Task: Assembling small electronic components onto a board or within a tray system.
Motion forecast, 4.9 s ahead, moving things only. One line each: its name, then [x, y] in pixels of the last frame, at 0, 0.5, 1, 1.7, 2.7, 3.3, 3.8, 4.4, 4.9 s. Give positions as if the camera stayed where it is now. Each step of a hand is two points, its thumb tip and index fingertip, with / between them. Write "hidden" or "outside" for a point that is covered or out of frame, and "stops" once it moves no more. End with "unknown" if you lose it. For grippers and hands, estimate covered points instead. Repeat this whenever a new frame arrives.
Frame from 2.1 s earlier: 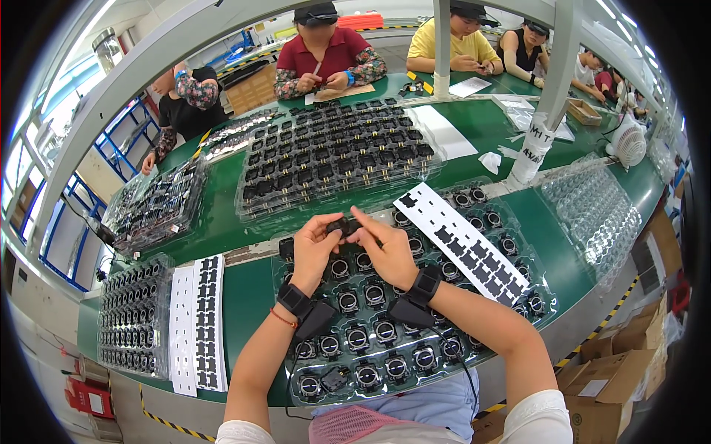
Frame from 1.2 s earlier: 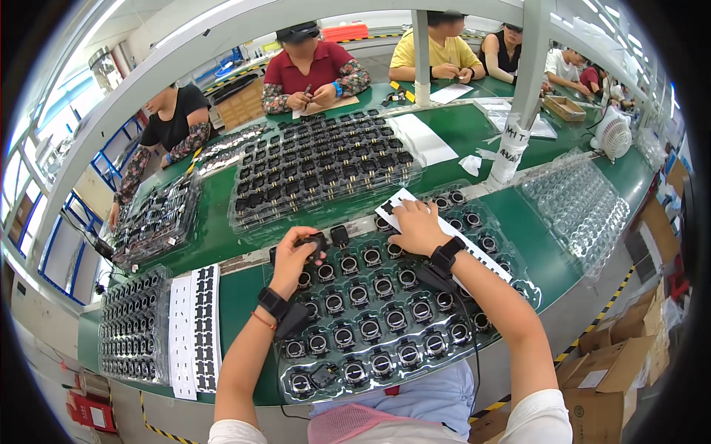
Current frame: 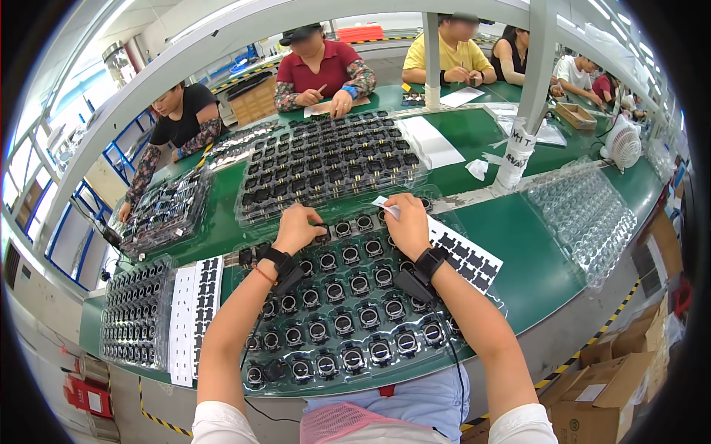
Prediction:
white backing sheet with black stickers: [440, 238] [429, 235] [427, 234] [431, 242] [430, 248] stops
small black plastic component: [342, 229] hidden hidden hidden hidden [344, 227] [355, 215] [354, 225] [355, 224]
black die-cut sticker: hidden hidden [359, 218] [362, 217] [374, 216] [384, 202] [373, 207] [359, 221] [357, 221]
left hand: [323, 228]/[317, 218] [357, 216]/[363, 219] [358, 229]/[364, 226] [359, 227]/[362, 225] [360, 231]/[365, 224] [345, 216]/[339, 214] [359, 221]/[342, 210] [361, 237]/[353, 215] [360, 238]/[352, 215]
right hand: [389, 213]/[390, 206] [379, 218]/[376, 210] [366, 228]/[366, 220] [368, 229]/[375, 227] [381, 215]/[382, 211] [385, 206]/[388, 194] [384, 205]/[387, 200] [368, 220]/[372, 216] [368, 225]/[370, 222]

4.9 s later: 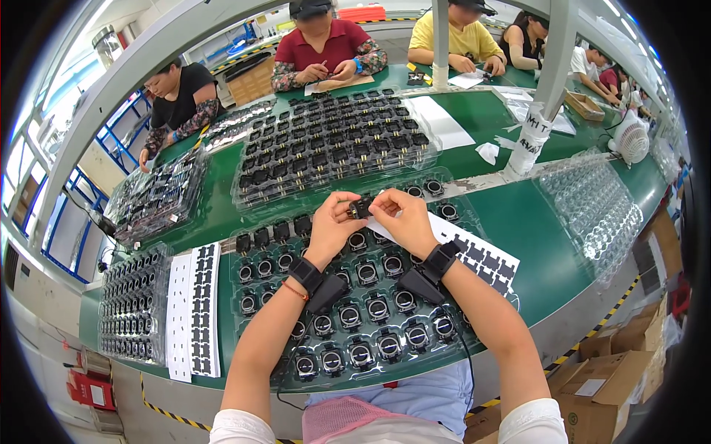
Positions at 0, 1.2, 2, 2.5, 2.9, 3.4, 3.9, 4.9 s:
white backing sheet with black stickers: [442, 239] [442, 239] [445, 235] [439, 225] [365, 183] [364, 180] [400, 199] [394, 197]
small black plastic component: [360, 208] [347, 205] [344, 208] hidden hidden hidden hidden hidden
black die-cut sticker: [362, 205] [347, 204] [344, 206] hidden hidden hidden hidden hidden
left hand: [365, 223]/[357, 198] [347, 208]/[339, 198] [345, 210]/[337, 199] [366, 191]/[373, 192] [299, 162]/[299, 164] [339, 188]/[342, 180] [367, 201]/[373, 201] [372, 202]/[376, 195]
right hand: [374, 210]/[377, 206] [375, 215]/[376, 195] [380, 210]/[381, 196] [372, 211]/[373, 177] [363, 223]/[389, 164] [377, 213]/[399, 164] [377, 205]/[384, 194] [391, 196]/[394, 192]

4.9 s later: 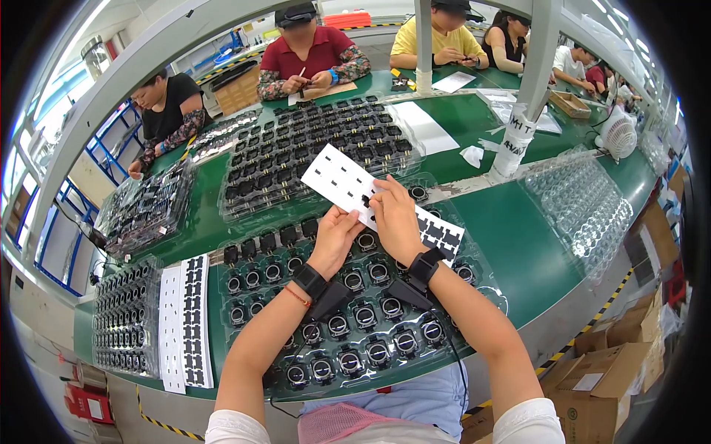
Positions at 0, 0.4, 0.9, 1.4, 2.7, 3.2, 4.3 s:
white backing sheet with black stickers: [378, 204] [400, 208] [418, 209] [418, 209] [418, 209] [418, 209] [414, 199]
small black plastic component: [354, 214] [354, 214] [356, 209] [363, 184] [352, 212] [343, 206] [357, 211]
black die-cut sticker: [367, 201] [372, 192] [363, 191] [370, 179] [355, 210] [344, 205] [356, 208]
left hand: [355, 210]/[360, 203] [346, 209]/[359, 190] [356, 209]/[343, 205] [363, 199]/[350, 182] [361, 226]/[352, 202] [344, 209]/[337, 200] [357, 206]/[345, 196]
right hand: [375, 204]/[377, 200] [380, 192]/[383, 184] [374, 196]/[375, 180] [382, 190]/[381, 186] [367, 213]/[368, 206] [370, 209]/[365, 195] [392, 199]/[390, 174]

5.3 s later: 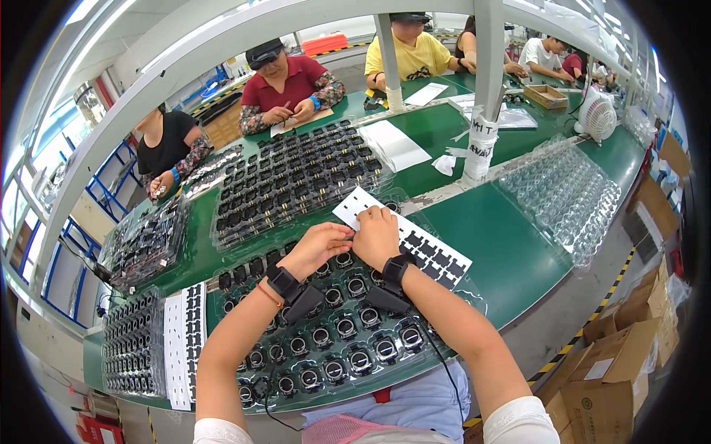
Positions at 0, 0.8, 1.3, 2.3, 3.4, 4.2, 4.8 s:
white backing sheet with black stickers: [402, 238] [339, 217] [313, 212] [311, 213] [307, 211] [309, 217] [314, 245]
black die-cut sticker: hidden hidden [337, 215] [334, 216] [335, 216] [337, 217] [363, 196]
left hand: [343, 229]/[349, 230] [305, 216]/[314, 214] [323, 225]/[325, 218] [323, 222]/[327, 213] [324, 225]/[324, 216] [321, 227]/[320, 218] [287, 224]/[253, 203]
right hand: [356, 234]/[364, 223] [344, 231]/[343, 198] [351, 220]/[356, 201] [336, 227]/[346, 222] [341, 224]/[344, 219] [346, 221]/[350, 215] [368, 200]/[371, 195]

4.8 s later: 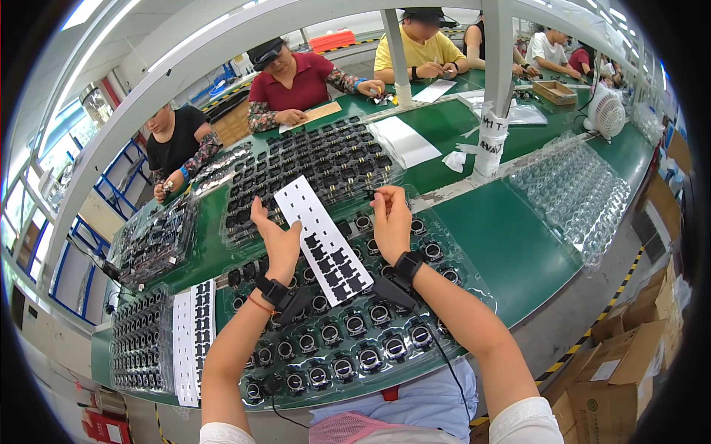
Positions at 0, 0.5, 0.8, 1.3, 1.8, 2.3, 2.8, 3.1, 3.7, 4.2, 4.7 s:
small black plastic component: [363, 222] [369, 220] [368, 219] [352, 209] [338, 234] [336, 230] [338, 231] [339, 231] [337, 235] [332, 239] [327, 222]
black die-cut sticker: [371, 193] [365, 192] [367, 194] [361, 193] [359, 210] [337, 228] [338, 229] [339, 229] [337, 233] [332, 238] [327, 221]
left hand: [296, 222]/[262, 200] [365, 225]/[367, 224] [358, 223]/[365, 224] [355, 215]/[346, 213] [342, 247]/[339, 229] [332, 238]/[335, 220] [334, 240]/[338, 222] [334, 240]/[339, 223] [334, 239]/[337, 228] [332, 241]/[331, 234] [327, 220]/[325, 217]
right hand: [377, 197]/[379, 193] [379, 197]/[378, 184] [378, 198]/[377, 189] [375, 197]/[376, 192] [362, 212]/[365, 208] [352, 228]/[354, 225] [352, 233]/[353, 229] [353, 233]/[353, 230] [350, 237]/[348, 231] [362, 219]/[356, 210] [346, 256]/[348, 238]

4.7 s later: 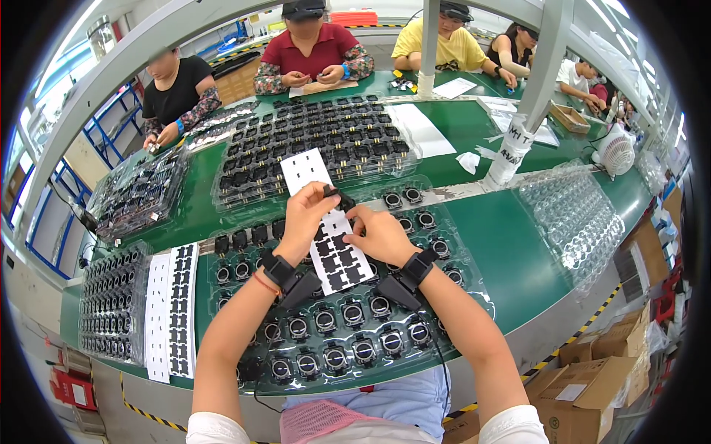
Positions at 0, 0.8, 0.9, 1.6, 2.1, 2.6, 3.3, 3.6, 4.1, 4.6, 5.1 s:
white backing sheet with black stickers: [325, 222] [314, 261] [313, 261] [313, 260] [315, 259] [323, 227] [325, 217] [314, 205] [313, 208] [318, 217] [320, 221]
small black plastic component: [338, 199] [371, 194] [371, 197] [370, 203] stops
black die-cut sticker: [338, 198] [371, 193] [371, 196] [370, 202] stops
black die-cut sticker: hidden hidden hidden hidden hidden hidden [343, 220] [343, 217] [344, 216] [347, 216] [411, 169]
left hand: [336, 196]/[334, 193] [370, 191]/[372, 182] [370, 195]/[372, 185] [366, 198]/[369, 191] [362, 195]/[365, 185] [341, 187]/[337, 159] [328, 224]/[332, 214] [331, 224]/[335, 216] [332, 227]/[337, 216] [332, 226]/[337, 216] [329, 230]/[313, 207]
right hand: [349, 238]/[352, 219] [338, 257]/[347, 246] [338, 257]/[347, 245] [338, 258]/[347, 246] [338, 257]/[345, 245] [346, 225]/[345, 218] [350, 217]/[355, 210] [345, 231]/[353, 216] [350, 224]/[352, 221] [355, 219]/[351, 219] [412, 176]/[404, 185]

